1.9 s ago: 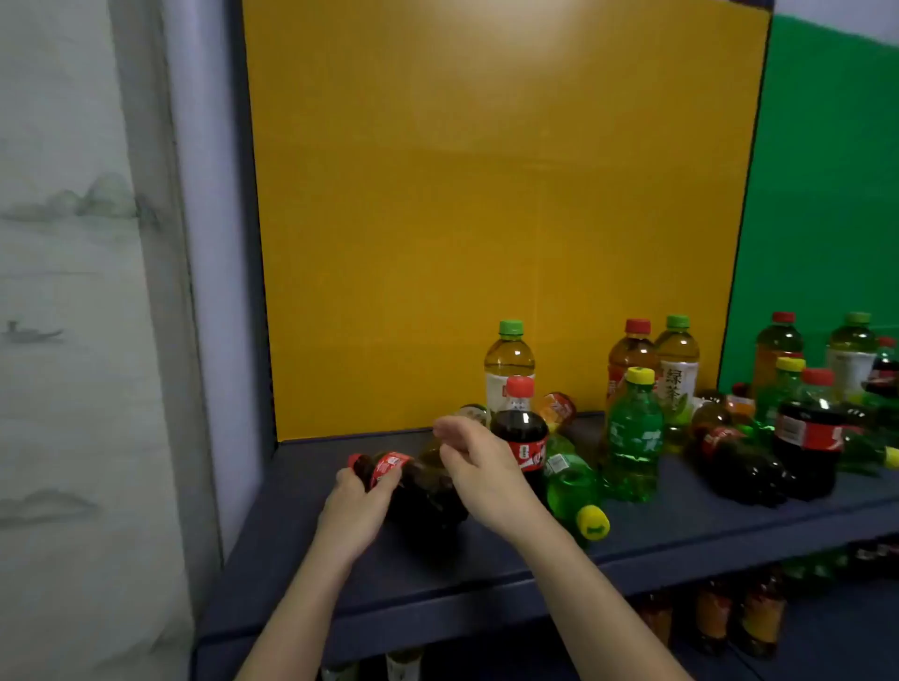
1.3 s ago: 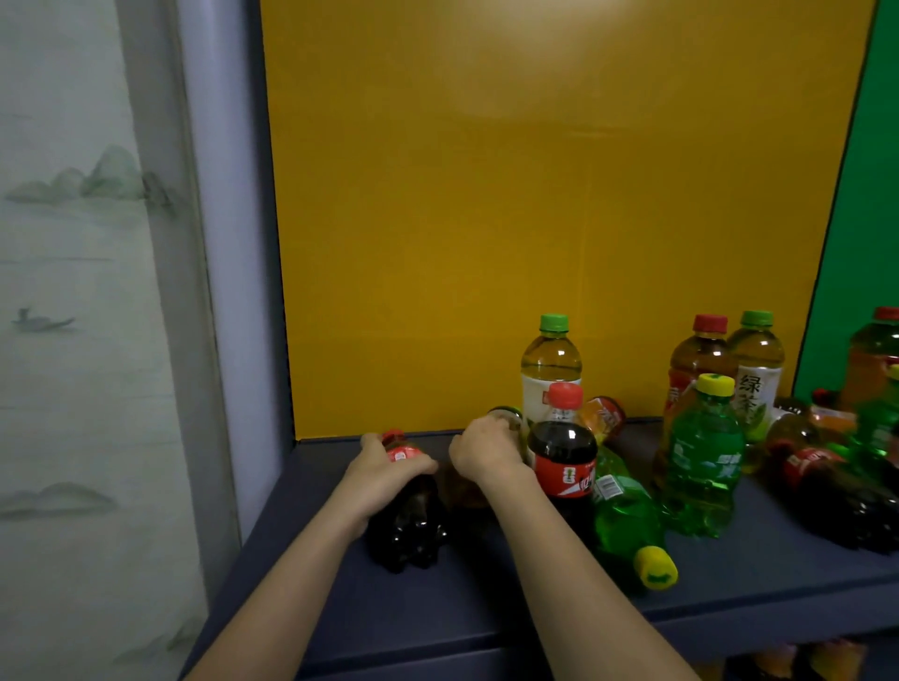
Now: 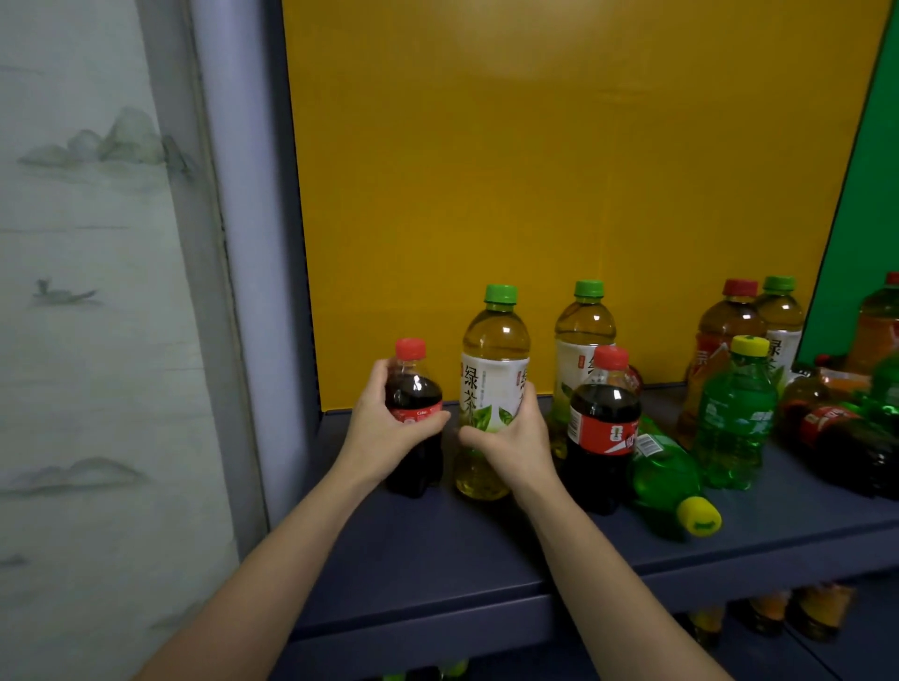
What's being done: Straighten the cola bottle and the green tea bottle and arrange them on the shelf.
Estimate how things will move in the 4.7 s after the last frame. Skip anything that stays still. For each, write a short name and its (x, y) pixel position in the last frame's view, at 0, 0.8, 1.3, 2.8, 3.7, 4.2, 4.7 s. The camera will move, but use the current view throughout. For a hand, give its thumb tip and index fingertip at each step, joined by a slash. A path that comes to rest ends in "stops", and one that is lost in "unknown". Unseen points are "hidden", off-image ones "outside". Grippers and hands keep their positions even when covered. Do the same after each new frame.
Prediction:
green Sprite bottle: (667, 477) (667, 477) (667, 477) (678, 453) (632, 413) stops
iced black tea bottle: (634, 379) (634, 379) (634, 379) (610, 383) (647, 364) (652, 356) (652, 356)
left hand: (447, 416)/(422, 372) (462, 438)/(453, 399) (672, 518)/(723, 452) (714, 483)/(704, 404) (671, 406)/(618, 363) (724, 427)/(717, 424) outside/(895, 456)
right hand: (453, 434)/(494, 382) (587, 462)/(568, 424) (654, 405)/(637, 373) (604, 367)/(645, 367) (625, 380)/(663, 334) (738, 423)/(725, 395) outside

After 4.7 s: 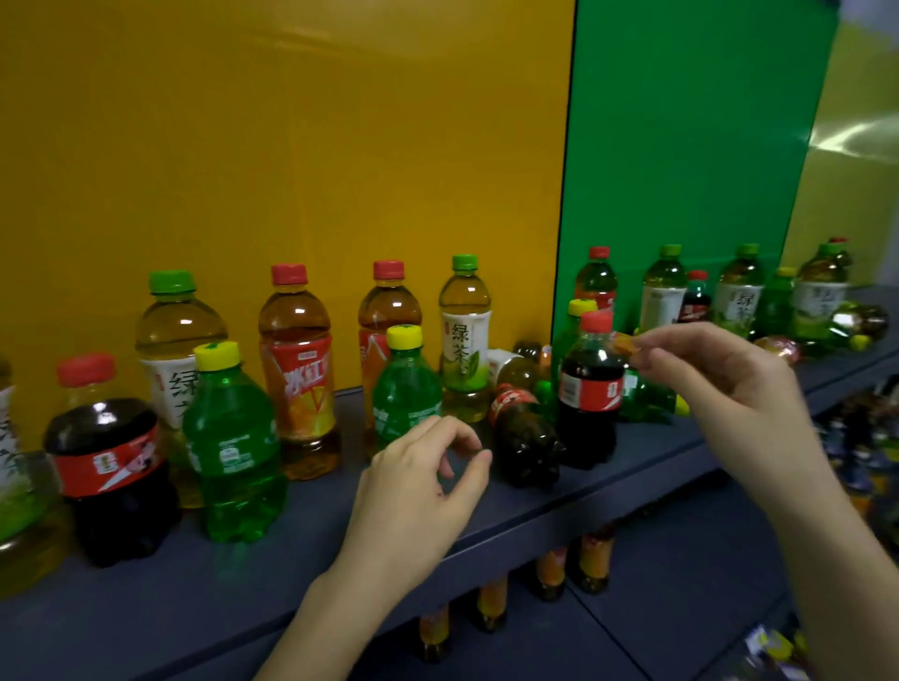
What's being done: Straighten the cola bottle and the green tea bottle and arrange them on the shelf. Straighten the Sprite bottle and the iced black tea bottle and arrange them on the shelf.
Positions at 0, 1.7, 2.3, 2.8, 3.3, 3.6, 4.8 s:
small cola bottle: (523, 428) (511, 375) (490, 375) (519, 356) stops
green tea bottle: (514, 374) (510, 349) (497, 324) (495, 311) stops
green Sprite bottle: (650, 400) (650, 400) (650, 400) (650, 400) (650, 400) (633, 392) (614, 352)
iced black tea bottle: (542, 357) (542, 357) (542, 357) (542, 357) (542, 357) (545, 370) (609, 322)
left hand: (492, 455)/(481, 456) (544, 361)/(491, 339) (522, 376)/(467, 331) (520, 374)/(485, 321) (714, 378)/(697, 427) (643, 421)/(655, 374) (628, 315)/(600, 305)
right hand: (645, 352)/(629, 342) (514, 350)/(486, 334) (495, 318)/(474, 293) (562, 297)/(542, 289) (645, 344)/(615, 339) (628, 362)/(595, 350) (640, 296)/(626, 281)

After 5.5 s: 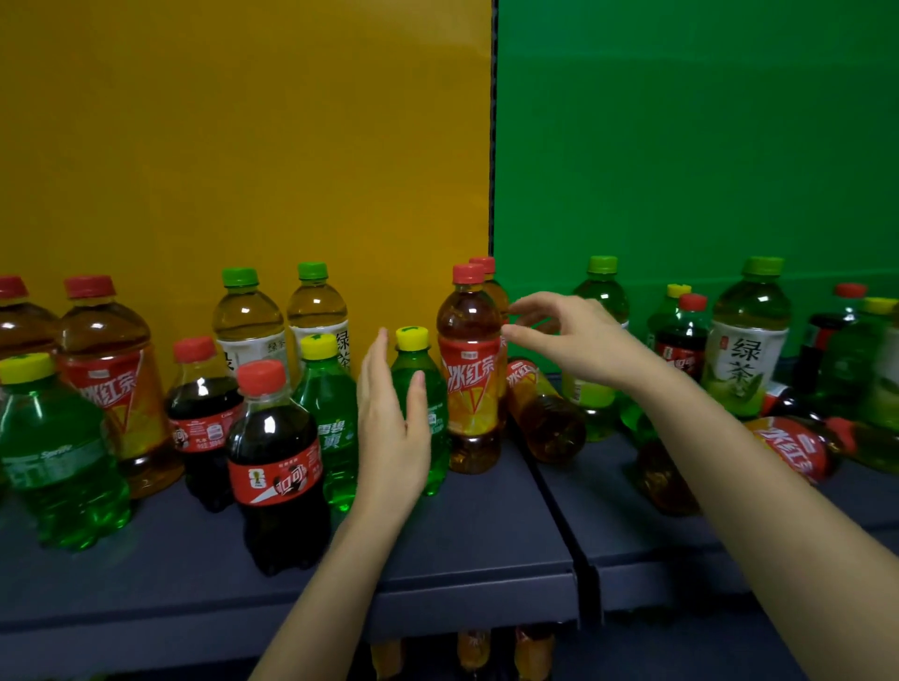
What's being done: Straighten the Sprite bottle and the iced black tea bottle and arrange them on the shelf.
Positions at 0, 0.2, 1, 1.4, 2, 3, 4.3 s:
iced black tea bottle: (539, 409) (539, 409) (544, 412) (533, 413) (531, 394) (564, 373) (538, 381)
green Sprite bottle: (639, 418) (639, 418) (649, 401) (644, 403) (643, 384) (653, 373) (662, 373)
iced black tea bottle: (759, 456) (759, 456) (759, 456) (759, 456) (759, 456) (759, 456) (736, 455)
small cola bottle: (801, 410) (801, 410) (801, 410) (801, 410) (801, 410) (801, 410) (769, 411)
left hand: (419, 367)/(387, 320) (419, 381)/(436, 355) (562, 378)/(517, 372) (564, 377)/(513, 387) (556, 373)/(503, 378) (614, 408)/(542, 361) (818, 482)/(756, 404)
right hand: (499, 321)/(504, 305) (601, 315)/(592, 321) (615, 399)/(636, 386) (614, 419)/(632, 364) (620, 390)/(652, 342) (643, 378)/(662, 338) (760, 417)/(765, 370)

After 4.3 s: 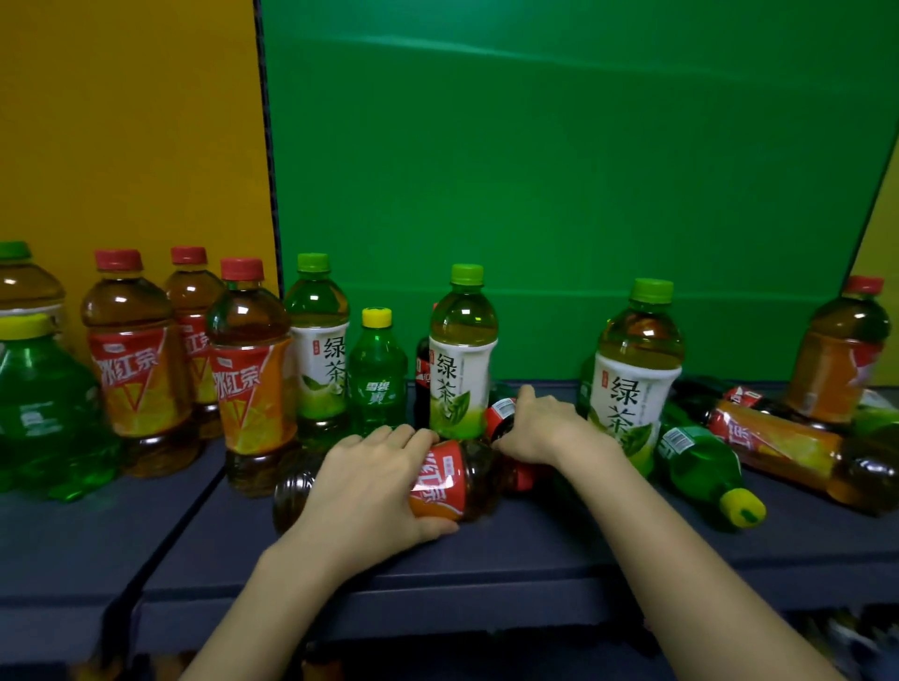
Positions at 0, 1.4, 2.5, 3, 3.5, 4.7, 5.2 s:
iced black tea bottle: (407, 482) (373, 394) (366, 400) stops
small cola bottle: (513, 435) (517, 403) (533, 405) stops
green Sprite bottle: (702, 468) (702, 468) (702, 468) (702, 462) (724, 455) (684, 396) (684, 396)
iced black tea bottle: (787, 447) (787, 447) (787, 447) (772, 432) (775, 424) (774, 388) (772, 385)
left hand: (469, 518)/(446, 426) (410, 382)/(375, 341) (679, 536)/(713, 498) (695, 459)/(752, 415) (744, 482)/(750, 408) (757, 424)/(735, 381) (898, 461)/(894, 417)
right hand: (485, 441)/(524, 390) (489, 400)/(539, 345) (783, 452)/(761, 438) (742, 448)/(742, 392) (758, 443)/(767, 386) (802, 409)/(781, 371) outside

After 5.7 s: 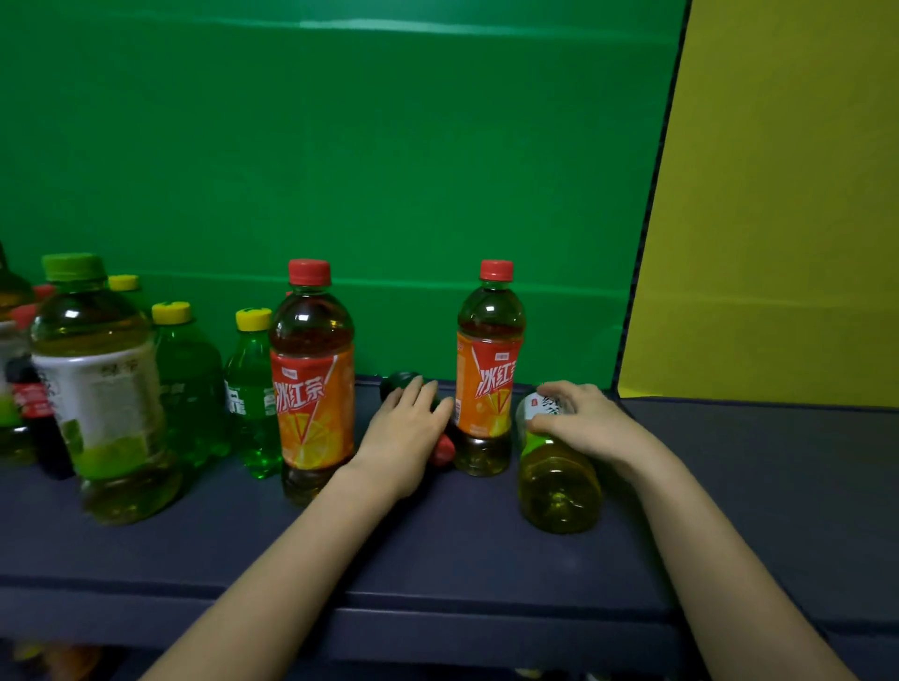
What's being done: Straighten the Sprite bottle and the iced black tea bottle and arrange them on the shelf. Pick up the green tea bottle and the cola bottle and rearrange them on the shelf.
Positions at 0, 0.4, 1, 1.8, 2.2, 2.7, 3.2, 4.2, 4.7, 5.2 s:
small cola bottle: (419, 414) (419, 407) (422, 386) (434, 366) (429, 373) (429, 373) hidden hidden hidden hidden
green tea bottle: (553, 456) (580, 456) (588, 399) (593, 395) (591, 396) (480, 419) (401, 432) outside outside outside
left hand: (420, 441)/(453, 378) (420, 428)/(454, 378) (450, 371)/(416, 351) (460, 349)/(417, 334) (408, 425)/(407, 419) (160, 434)/(25, 392) (172, 449)/(97, 424) unknown
right hand: (521, 419)/(531, 382) (534, 453)/(571, 407) (551, 404)/(599, 355) (545, 419)/(589, 369) (542, 411)/(575, 373) (416, 444)/(454, 383) (335, 460)/(379, 392) outside outside outside

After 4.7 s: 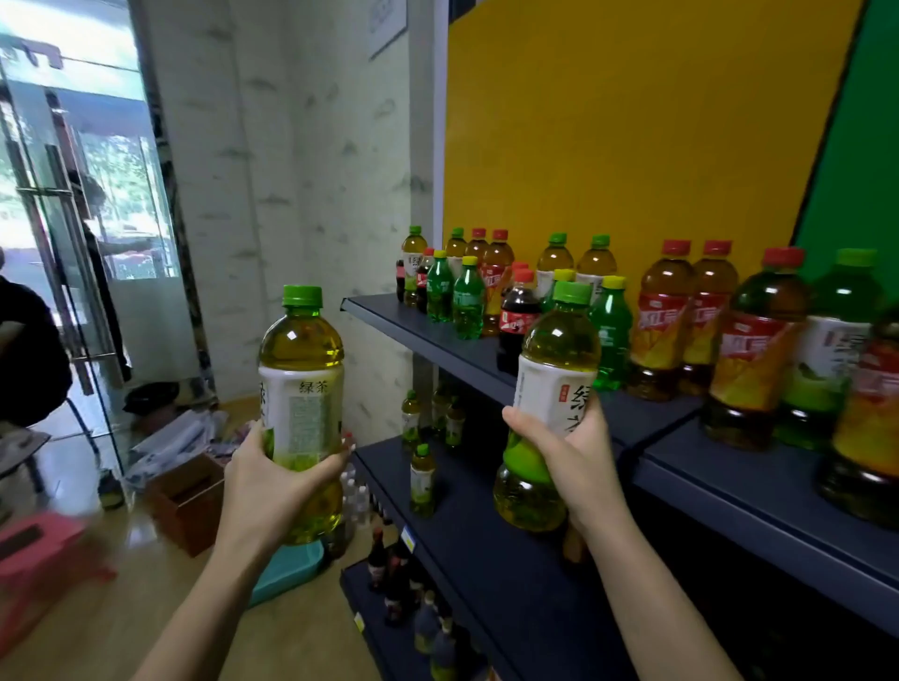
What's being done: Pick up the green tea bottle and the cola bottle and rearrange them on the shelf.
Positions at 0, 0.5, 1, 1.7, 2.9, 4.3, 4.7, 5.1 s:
small cola bottle: (400, 281) (400, 281) (400, 281) (400, 281) (400, 281) (417, 268) (420, 271) (397, 270)
green tea bottle: (551, 404) (444, 301) (397, 281) (394, 267) (412, 268) (399, 259) stops
green tea bottle: (302, 410) (309, 304) (312, 282) (364, 259) (405, 263) (396, 256) stops
small cola bottle: (424, 281) (424, 281) (424, 281) (424, 281) (424, 281) (409, 281) (401, 286) (402, 287)
left hand: (353, 458)/(313, 421) (340, 333)/(317, 318) (329, 304)/(315, 288) (372, 272)/(369, 264) (403, 276)/(406, 264) (413, 259)/(419, 245) (420, 254)/(426, 247) (400, 256)/(398, 249)
right hand: (499, 410)/(539, 378) (417, 309)/(447, 288) (382, 287)/(409, 273) (389, 275)/(408, 267) (409, 281)/(432, 271) (397, 270)/(408, 248) (388, 277)/(396, 253) (386, 275)/(401, 259)

